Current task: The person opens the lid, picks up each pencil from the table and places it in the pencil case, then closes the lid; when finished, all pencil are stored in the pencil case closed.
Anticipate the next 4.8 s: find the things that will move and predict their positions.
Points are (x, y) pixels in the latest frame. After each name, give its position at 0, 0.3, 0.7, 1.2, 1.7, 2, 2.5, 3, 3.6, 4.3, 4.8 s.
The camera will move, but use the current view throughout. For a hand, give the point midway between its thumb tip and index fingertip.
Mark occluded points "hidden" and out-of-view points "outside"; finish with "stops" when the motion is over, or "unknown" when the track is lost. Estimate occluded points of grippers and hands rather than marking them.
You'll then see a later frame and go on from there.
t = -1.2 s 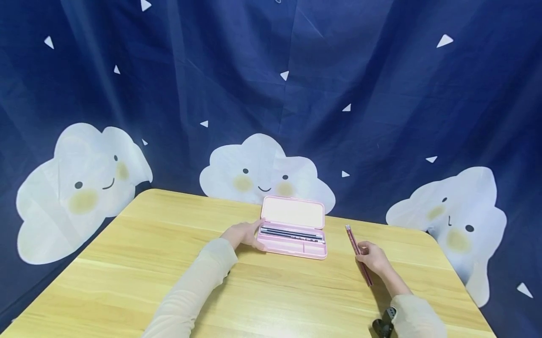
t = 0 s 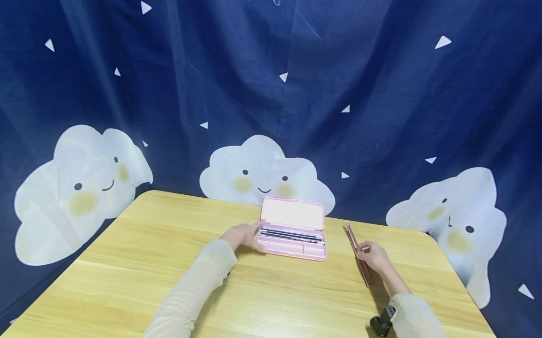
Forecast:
red pencil: (357, 253) (354, 244) (345, 238) (331, 239) (301, 234) (292, 232) stops
right hand: (358, 254) (355, 247) (348, 242) (332, 242) (314, 239) (307, 237) (297, 236) (293, 236) (293, 237) (296, 237) (310, 232)

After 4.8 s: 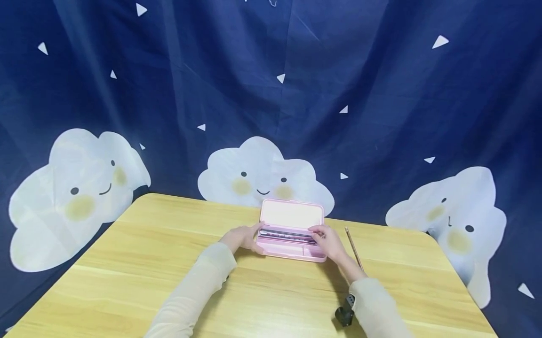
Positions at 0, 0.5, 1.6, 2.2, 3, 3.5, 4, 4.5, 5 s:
red pencil: (357, 257) (357, 257) (357, 256) (356, 256) (335, 238) (304, 233) (291, 232) stops
right hand: (310, 234) (332, 237) (355, 255) (355, 257) (335, 241) (315, 239) (302, 237) (295, 236) (297, 236)

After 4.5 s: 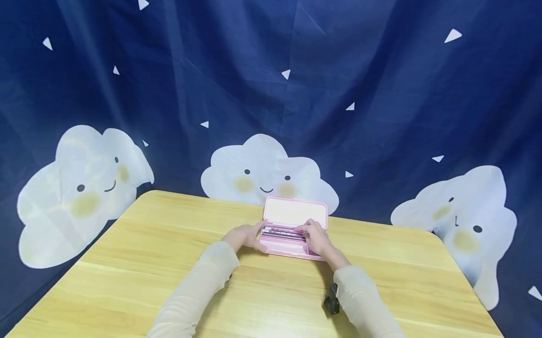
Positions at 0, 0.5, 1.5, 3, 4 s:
right hand: (299, 234) (301, 235) (328, 224) (332, 223) (326, 240)

